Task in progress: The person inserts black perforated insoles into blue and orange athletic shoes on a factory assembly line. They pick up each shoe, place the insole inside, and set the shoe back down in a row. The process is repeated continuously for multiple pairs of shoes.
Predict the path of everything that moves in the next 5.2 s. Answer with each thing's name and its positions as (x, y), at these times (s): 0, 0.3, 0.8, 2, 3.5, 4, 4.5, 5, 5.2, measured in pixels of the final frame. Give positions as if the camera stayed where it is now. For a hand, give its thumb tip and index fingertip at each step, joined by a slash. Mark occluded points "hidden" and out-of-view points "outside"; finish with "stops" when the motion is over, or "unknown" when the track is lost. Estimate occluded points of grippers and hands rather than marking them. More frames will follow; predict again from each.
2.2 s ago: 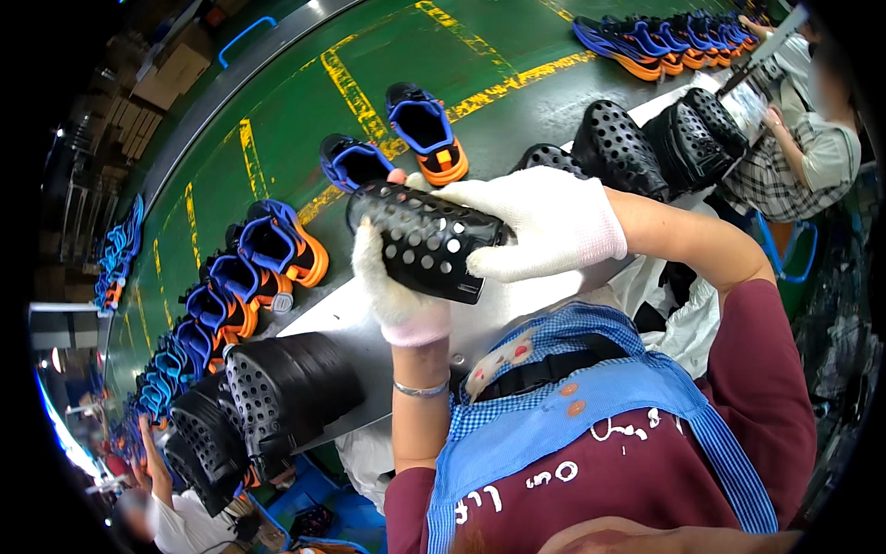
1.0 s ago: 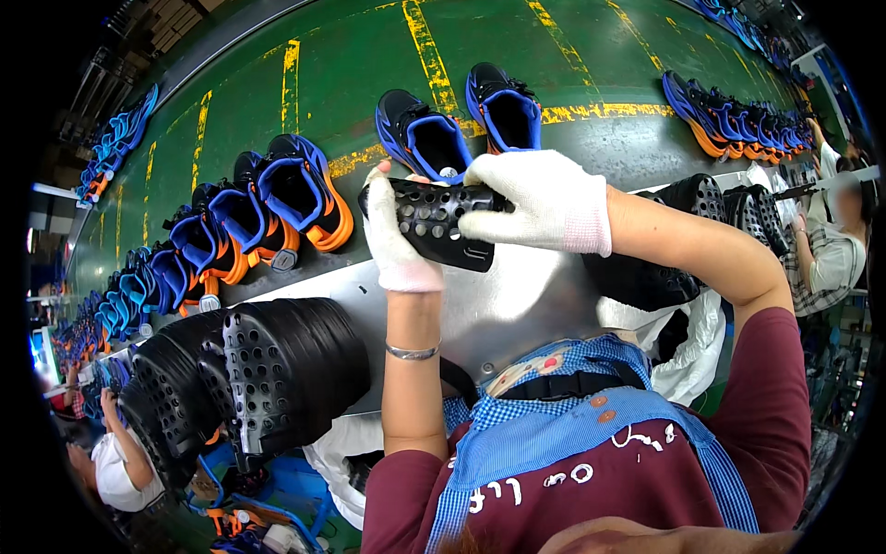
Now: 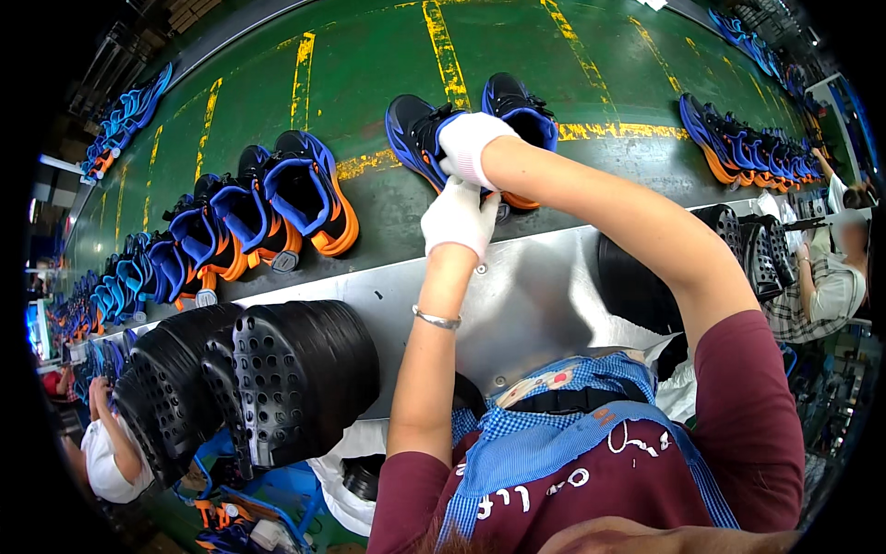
blue and orange athletic shoe: (421, 141) (416, 146) (426, 133) (409, 166) stops
blue and orange athletic shoe: (521, 118) (521, 118) (521, 118) (522, 150) (520, 138) (505, 136) (503, 133) (508, 151) (511, 151)
black perforated insole: hidden hidden hidden (776, 241) (569, 162) hidden hidden hidden hidden
left hand: (494, 196)/(475, 185) (495, 196)/(473, 202) (485, 196)/(457, 191) (531, 185)/(525, 170) (551, 198)/(554, 176) (555, 202)/(533, 195) (555, 201)/(530, 204) (544, 193)/(526, 199) (540, 190)/(521, 201)
right hand: (448, 162)/(455, 155) (437, 155)/(435, 152) (457, 188)/(459, 176) (777, 271)/(790, 257) (596, 163)/(614, 153) (537, 172)/(528, 163) (506, 147)/(511, 144) (619, 131)/(623, 128) (715, 126)/(720, 127)

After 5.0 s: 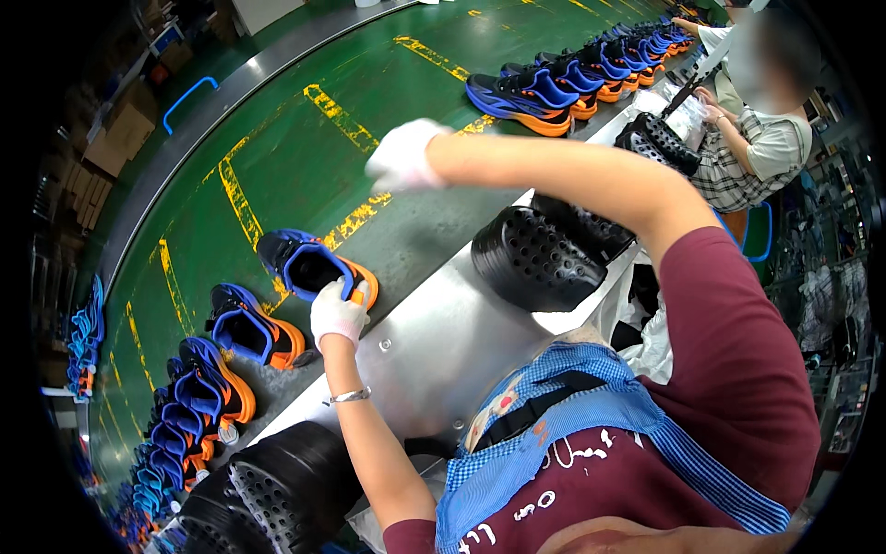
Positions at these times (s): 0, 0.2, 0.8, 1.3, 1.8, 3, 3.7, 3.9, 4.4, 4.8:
blue and orange athletic shoe: (519, 102) (519, 104) (497, 117) (388, 199) (388, 199) (388, 199) (388, 199) (388, 199) (375, 200) (365, 198)
blue and orange athletic shoe: (551, 89) (548, 95) (538, 117) (438, 160) stops
black perforated insole: (626, 183) (626, 183) (626, 183) (626, 183) (626, 183) (671, 135) (420, 270) (418, 258) (425, 193) hidden
left hand: (365, 285)/(359, 296) (361, 283)/(354, 301) (363, 286)/(354, 305) (362, 282)/(354, 294) (346, 292)/(320, 280) (414, 265)/(405, 246) (384, 256)/(395, 230) (364, 242)/(377, 230) (438, 234)/(417, 216) (434, 228)/(420, 216)
right hand: (382, 190)/(395, 177) (506, 88)/(519, 81) (524, 104)/(527, 98) (423, 142)/(423, 143) (653, 204)/(641, 172) (697, 168)/(698, 143) (493, 286)/(475, 234) (470, 268)/(468, 236) (449, 183)/(458, 170) (400, 202)/(396, 197)

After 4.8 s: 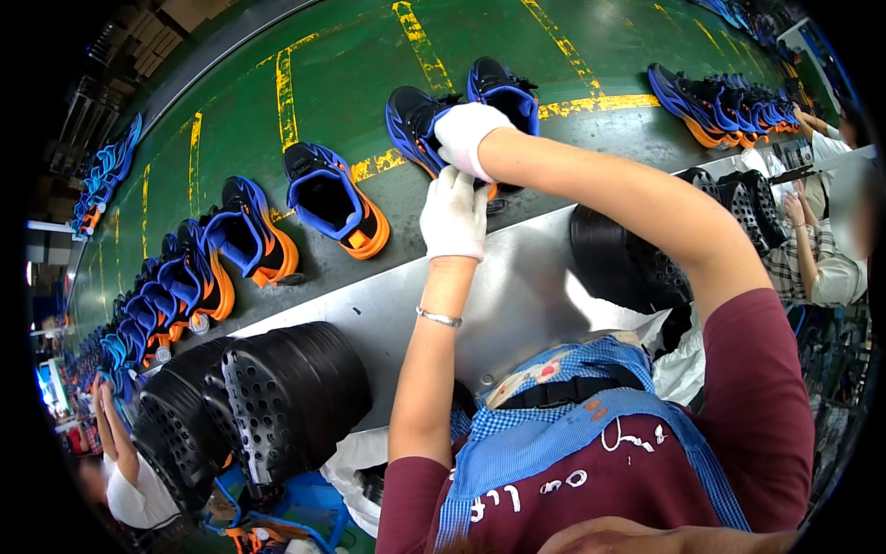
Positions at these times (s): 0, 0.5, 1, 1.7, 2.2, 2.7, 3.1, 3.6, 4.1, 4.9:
blue and orange athletic shoe: (419, 132) (415, 136) (433, 149) (406, 159) (389, 181) (377, 181) (392, 185) stops
blue and orange athletic shoe: (504, 102) (504, 102) (504, 102) (504, 102) (504, 102) (504, 102) (504, 102) (504, 102) (481, 113) (484, 126)
black perforated insole: hidden hidden hidden (777, 201) (765, 197) (778, 196) (715, 162) (535, 194) (541, 145) hidden
left hand: (483, 189)/(472, 172) (492, 189)/(471, 190) (481, 172)/(458, 184) (453, 179)/(438, 192) (426, 210)/(412, 217) (401, 213)/(383, 211) (553, 206)/(522, 143) (536, 207)/(530, 164) (511, 170)/(497, 148) (536, 185)/(519, 169)
right hand: (456, 149)/(453, 142) (440, 149)/(433, 141) (573, 168)/(562, 137) (800, 222)/(801, 211) (772, 227)/(780, 215) (786, 223)/(797, 211) (756, 214)/(769, 179) (617, 221)/(621, 181) (588, 146)/(607, 131) (533, 159)/(526, 152)

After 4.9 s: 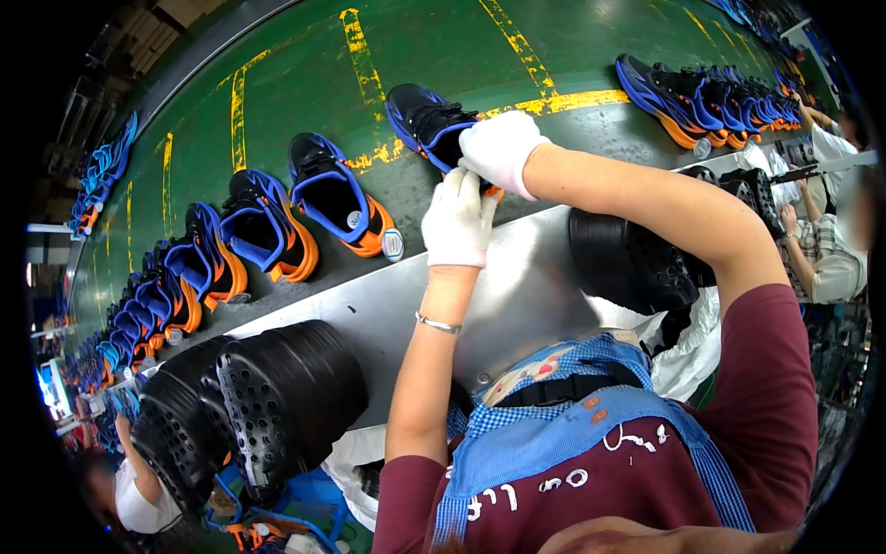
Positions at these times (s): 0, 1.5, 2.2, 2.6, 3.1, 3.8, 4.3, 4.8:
blue and orange athletic shoe: (435, 130) (440, 140) (436, 127) (429, 141) (389, 162) (379, 168) stops
blue and orange athletic shoe: (656, 104) (659, 102) (647, 89) (563, 112) (624, 125) (570, 121) (546, 120) (546, 120)
blue and orange athletic shoe: (685, 108) (688, 112) (683, 92) (610, 109) stops
black perforated insole: (726, 217) (726, 217) (726, 217) (726, 217) (726, 217) (752, 210) (771, 193) (569, 188)
left hand: (493, 190)/(475, 173) (495, 180)/(477, 188) (493, 179)/(475, 187) (489, 177)/(468, 186) (421, 190)/(392, 161) (561, 158)/(555, 143) (603, 166)/(585, 125) (572, 154)/(582, 145)
right hand: (489, 163)/(484, 155) (674, 78)/(680, 75) (668, 77)/(669, 76) (613, 89)/(612, 87) (785, 183)/(782, 168) (753, 240)/(765, 225) (771, 242)/(787, 222) (634, 235)/(631, 194)

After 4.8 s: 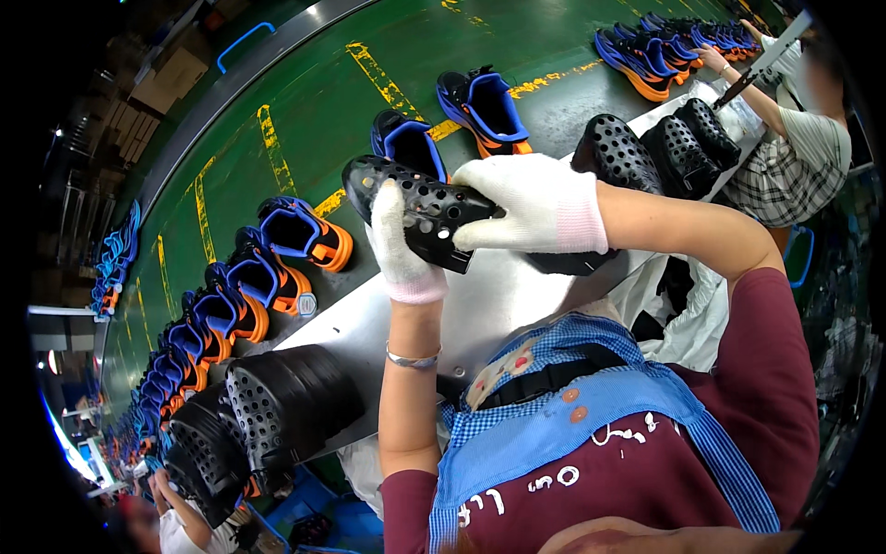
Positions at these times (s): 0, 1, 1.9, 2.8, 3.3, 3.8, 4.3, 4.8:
blue and orange athletic shoe: (407, 144) (405, 155) (399, 151) (389, 180) (397, 177) stops
black perforated insole: (707, 127) hidden hidden (712, 124) (722, 120) (559, 130) (492, 158) (516, 129)
left hand: (382, 185)/(403, 170) (473, 187)/(460, 182) (472, 190)/(453, 203) (423, 204)/(406, 220) (433, 199)/(418, 213) (489, 173)/(464, 142) (495, 152)/(501, 142) (512, 158)/(504, 144)
right hand: (464, 236)/(475, 193) (432, 154)/(446, 146) (422, 181)/(413, 169) (724, 146)/(734, 132) (733, 145)/(742, 131) (621, 158)/(620, 119) (555, 171)/(562, 146) (541, 118)/(556, 106)

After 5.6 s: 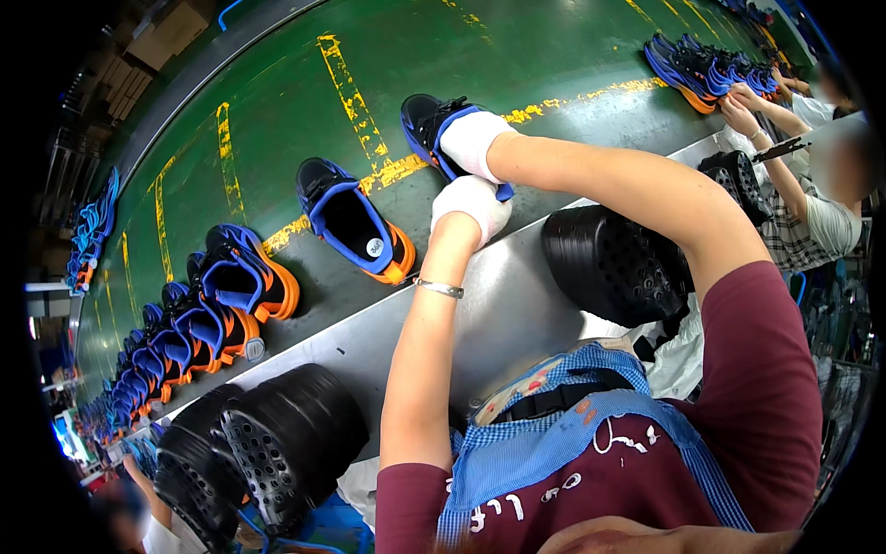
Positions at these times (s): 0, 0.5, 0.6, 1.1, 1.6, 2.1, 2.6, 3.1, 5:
blue and orange athletic shoe: (438, 136) (434, 129) (432, 131) (412, 173) (392, 177) stops
left hand: (506, 194)/(491, 202) (507, 198)/(485, 199) (500, 197)/(483, 202) (450, 196)/(431, 201) (440, 258)/(418, 225) (448, 275)/(436, 252) (445, 273)/(439, 252) (440, 273)/(436, 250) (481, 263)/(478, 242)
right hand: (421, 135)/(444, 137) (429, 147)/(433, 139) (435, 149)/(447, 144) (679, 207)/(682, 191) (710, 290)/(708, 288) (665, 316)/(667, 317) (698, 277)/(695, 281) (748, 266)/(747, 261) (649, 97)/(640, 98)

